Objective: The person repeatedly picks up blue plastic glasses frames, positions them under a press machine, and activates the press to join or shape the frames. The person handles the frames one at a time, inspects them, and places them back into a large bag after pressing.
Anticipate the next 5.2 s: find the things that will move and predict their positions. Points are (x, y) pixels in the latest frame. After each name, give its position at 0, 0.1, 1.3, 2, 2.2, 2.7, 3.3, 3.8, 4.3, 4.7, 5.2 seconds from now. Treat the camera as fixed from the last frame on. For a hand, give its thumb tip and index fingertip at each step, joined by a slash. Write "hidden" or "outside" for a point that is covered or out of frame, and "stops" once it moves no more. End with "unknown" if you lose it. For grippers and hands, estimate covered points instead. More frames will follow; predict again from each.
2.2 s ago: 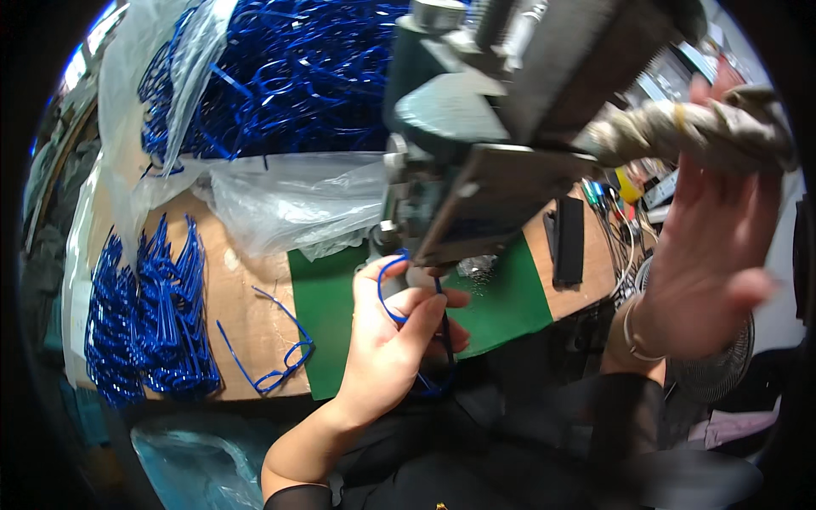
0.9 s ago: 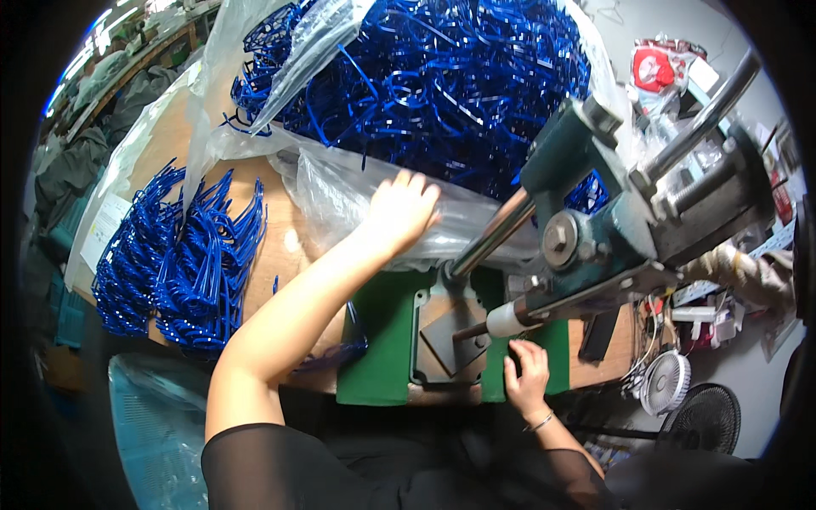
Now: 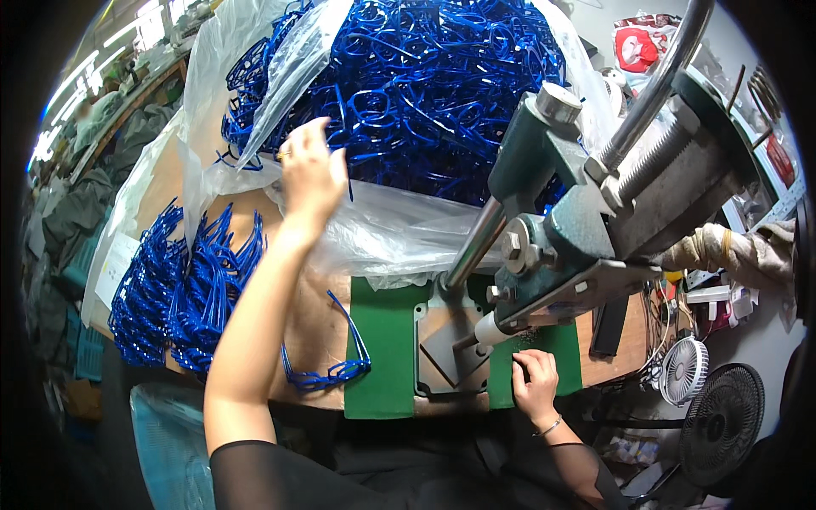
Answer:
blue plastic glasses frame: hidden (367, 101) (394, 165) (363, 346) (359, 324) (416, 352) (435, 357) (435, 357) (438, 366) stops
left hand: (345, 149)/(337, 122) (400, 138)/(396, 114) (384, 118)/(398, 128) (313, 332)/(313, 337) (377, 373)/(361, 341) (458, 414)/(402, 337) (467, 425)/(433, 351) (463, 421)/(433, 355) (468, 433)/(433, 358) (466, 433)/(439, 362) (468, 434)/(438, 365)
right hand: (516, 364)/(517, 357) (519, 365)/(519, 357) (513, 363)/(512, 358) (523, 374)/(528, 353) (517, 363)/(520, 362) (513, 365)/(516, 363) (466, 416)/(473, 407) (462, 424)/(470, 412) (467, 432)/(472, 419) stops

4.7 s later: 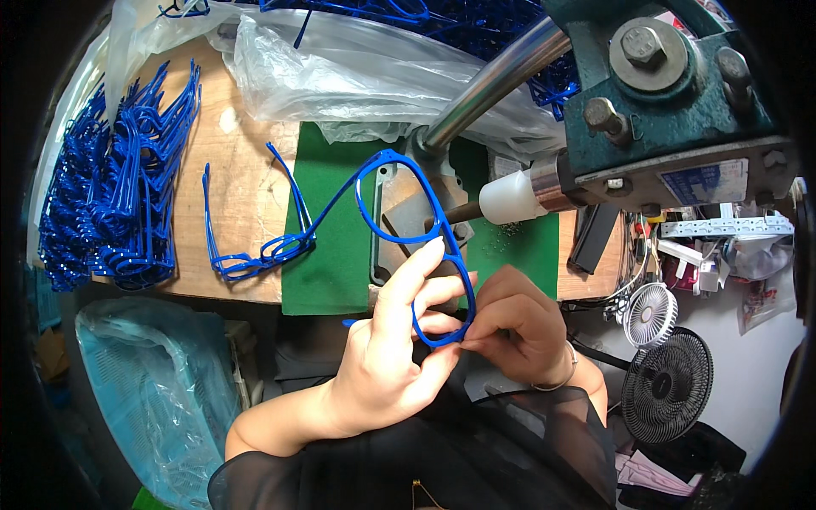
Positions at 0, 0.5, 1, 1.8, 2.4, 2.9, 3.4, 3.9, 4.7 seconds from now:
blue plastic glasses frame: (426, 245) (428, 243) (431, 240) (439, 245) (436, 244) (440, 244) (432, 219) (486, 133) (448, 167)
left hand: (447, 345)/(427, 239) (450, 346)/(428, 244) (456, 347)/(432, 229) (458, 352)/(438, 236) (456, 348)/(432, 233) (457, 350)/(438, 239) (476, 330)/(438, 206) (535, 230)/(502, 136) (487, 280)/(454, 155)
right hand: (456, 341)/(469, 330) (457, 343)/(469, 330) (464, 341)/(474, 322) (463, 350)/(474, 328) (466, 348)/(472, 331) (469, 343)/(476, 328) (528, 304)/(513, 279) unknown

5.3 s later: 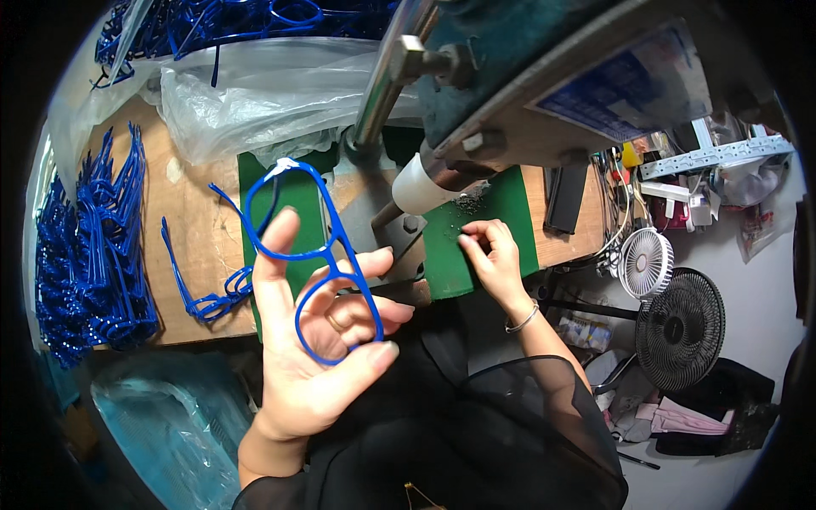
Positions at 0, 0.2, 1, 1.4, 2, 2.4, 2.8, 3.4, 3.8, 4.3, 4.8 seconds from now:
blue plastic glasses frame: (321, 261) (367, 329) (378, 345) (395, 343) (383, 333) (404, 272) (433, 269) (406, 263) (326, 298) (221, 281) (227, 294)
left hand: (386, 337)/(307, 225) (342, 286)/(374, 334) (415, 376)/(408, 321) (428, 381)/(423, 323) (424, 356)/(404, 282) (436, 237)/(402, 174) (455, 221)/(413, 171) (430, 226)/(397, 170) (374, 263)/(348, 210) (264, 274)/(247, 248) (298, 1)/(282, 19)
right hand: (464, 238)/(469, 234) (459, 234)/(465, 231) (412, 323)/(418, 317) (423, 330)/(427, 319) (464, 280)/(469, 263) (586, 191)/(589, 183) unknown

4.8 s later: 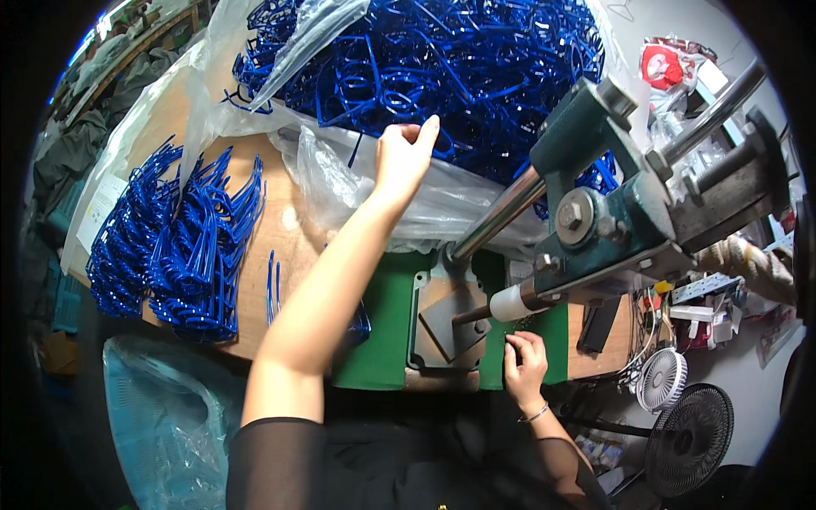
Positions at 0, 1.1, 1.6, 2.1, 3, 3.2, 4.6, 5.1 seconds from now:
blue plastic glasses frame: (389, 102) (375, 192) (417, 275) (442, 324) (453, 325) (449, 325) (459, 302) (493, 259)
blue plastic glasses frame: hidden (362, 148) (360, 217) stops
cloth-wrapped press lever: (752, 264) (752, 264) hidden hidden hidden hidden hidden (748, 283)
left hand: (436, 125)/(417, 131) (356, 202)/(370, 206) (420, 320)/(385, 258) (456, 393)/(422, 315) (470, 397)/(448, 320) (466, 395)/(444, 318) (480, 382)/(458, 299) (535, 317)/(495, 249)
right hand: (509, 347)/(511, 339) (511, 346)/(511, 337) (509, 355)/(516, 334) (520, 344)/(521, 345) (471, 383)/(481, 376) (468, 386)/(480, 380) (502, 367)/(507, 356) unknown

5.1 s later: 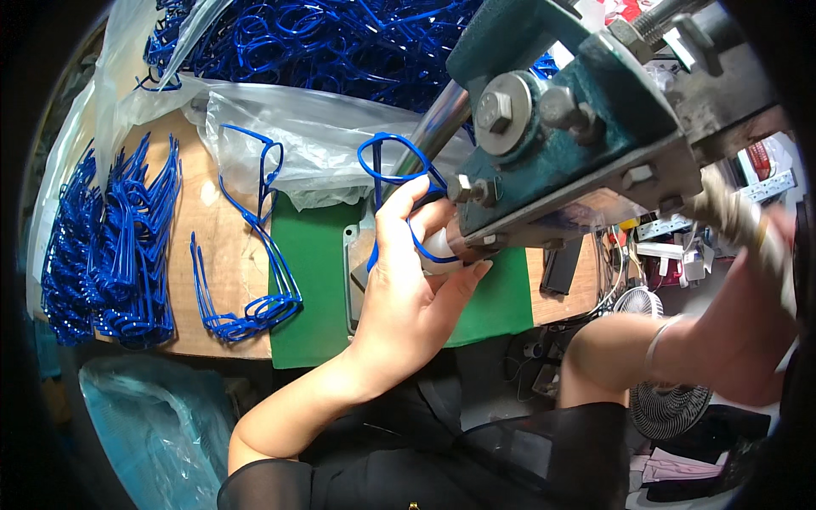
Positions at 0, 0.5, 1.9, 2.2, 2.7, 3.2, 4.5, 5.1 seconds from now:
blue plastic glasses frame: (414, 198) (428, 192) (413, 366) (409, 376) (414, 376) (414, 378) (441, 310) (431, 303)
cloth-wrapped press lever: (750, 227) (736, 290) hidden hidden hidden hidden (727, 228) (740, 210)
left hand: (485, 267)/(426, 188) (479, 266)/(444, 193) (432, 375)/(430, 331) (427, 386)/(425, 342) (430, 401)/(431, 352) (432, 407)/(432, 351) (469, 279)/(440, 236) (460, 281)/(429, 236)

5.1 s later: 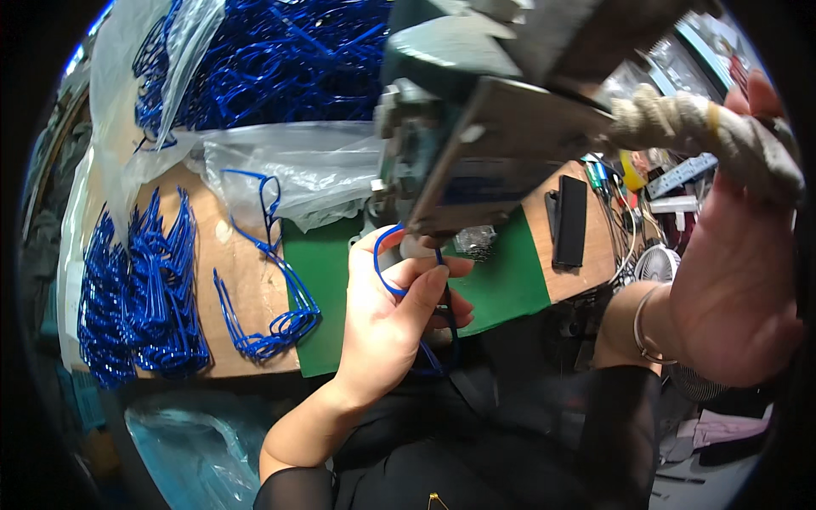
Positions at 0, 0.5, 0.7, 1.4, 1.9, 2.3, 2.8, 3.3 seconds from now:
blue plastic glasses frame: (418, 296) (388, 313) (342, 312) (292, 327) stops
blue plastic glasses frame: (269, 214) (269, 214) (269, 214) (231, 183) (288, 333) (312, 260) (365, 274) (358, 283)
cloth-wrapped press lever: (708, 131) (695, 102) (695, 102) (695, 102) (695, 102) hidden hidden hidden
left hand: (436, 271)/(406, 235) (395, 315)/(378, 277) (357, 322)/(351, 300) (229, 156)/(234, 157) (259, 296)/(269, 273) (326, 311)/(310, 284) (420, 348)/(360, 266) (421, 346)/(366, 275)

